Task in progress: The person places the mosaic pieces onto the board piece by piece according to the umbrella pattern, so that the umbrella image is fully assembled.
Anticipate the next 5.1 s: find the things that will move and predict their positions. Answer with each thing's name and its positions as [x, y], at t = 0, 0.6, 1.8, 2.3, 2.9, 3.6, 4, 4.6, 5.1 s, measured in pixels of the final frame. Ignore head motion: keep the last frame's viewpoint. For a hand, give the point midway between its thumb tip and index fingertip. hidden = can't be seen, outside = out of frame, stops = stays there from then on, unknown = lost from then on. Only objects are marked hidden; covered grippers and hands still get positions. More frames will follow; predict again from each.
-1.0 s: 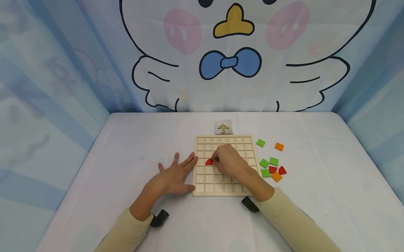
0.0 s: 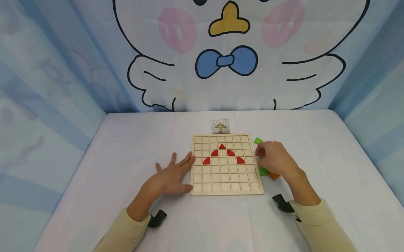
green square tile: [261, 159] [260, 156] [243, 153] [228, 153] [223, 153] stops
right hand: [258, 159] [261, 157] [245, 153] [230, 153] [226, 152] [226, 152] [228, 151] [241, 144] [254, 139]

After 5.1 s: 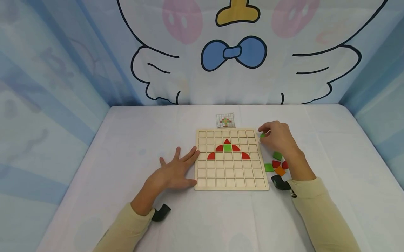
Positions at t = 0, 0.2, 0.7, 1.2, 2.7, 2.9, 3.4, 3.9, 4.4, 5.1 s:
green square tile: [263, 136] [264, 136] [264, 137] [265, 138] [244, 152] [242, 153] [239, 155] stops
right hand: [260, 135] [261, 135] [264, 137] [265, 137] [245, 152] [243, 153] [241, 155] [240, 155] [241, 154] [259, 158]

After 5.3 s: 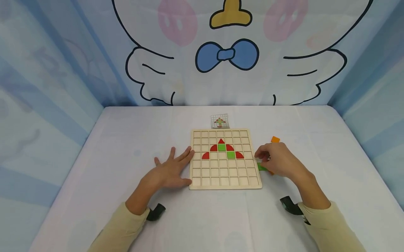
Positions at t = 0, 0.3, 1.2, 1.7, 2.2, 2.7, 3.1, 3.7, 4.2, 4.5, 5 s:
green square tile: [262, 167] [261, 166] [262, 164] [253, 161] [231, 160] [218, 156] [214, 155] stops
right hand: [260, 161] [261, 165] [263, 164] [254, 161] [233, 159] [219, 154] [216, 154] [216, 154] [229, 158] [241, 160] [263, 163]

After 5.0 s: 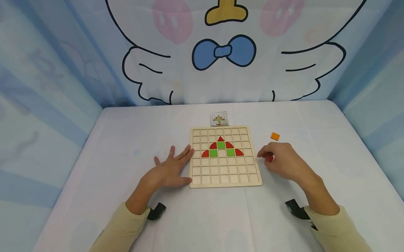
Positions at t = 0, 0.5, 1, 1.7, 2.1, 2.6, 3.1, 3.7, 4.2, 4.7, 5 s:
orange square tile: hidden [272, 167] [269, 168] [268, 169] [265, 165] [247, 158] [230, 153] [222, 153] stops
right hand: [263, 160] [273, 166] [271, 169] [268, 169] [266, 165] [248, 158] [232, 153] [223, 153] [224, 153] [224, 153] [228, 151]

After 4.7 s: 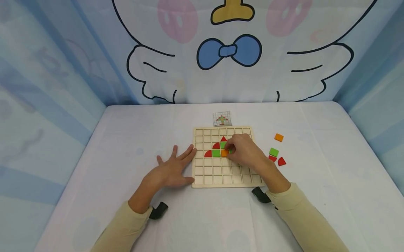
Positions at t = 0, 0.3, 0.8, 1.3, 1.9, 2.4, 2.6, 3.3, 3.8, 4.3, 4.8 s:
green square tile: [274, 152] [274, 152] [274, 152] [274, 152] [272, 150] [268, 149] [264, 150] [241, 158] [230, 161] [227, 161] [226, 161]
right hand: [227, 153] [232, 151] [263, 149] [277, 151] [274, 150] [270, 149] [265, 151] [244, 158] [232, 160] [229, 161] [229, 161]

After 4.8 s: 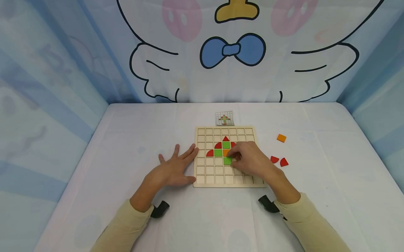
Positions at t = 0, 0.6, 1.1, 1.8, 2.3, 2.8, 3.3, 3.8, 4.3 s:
orange square tile: [282, 138] [282, 138] [281, 138] [281, 139] [278, 140] [267, 145] [248, 158] [233, 169] [230, 170]
right hand: [231, 160] [248, 145] [276, 134] [283, 139] [279, 140] [268, 145] [251, 159] [235, 169] [232, 170]

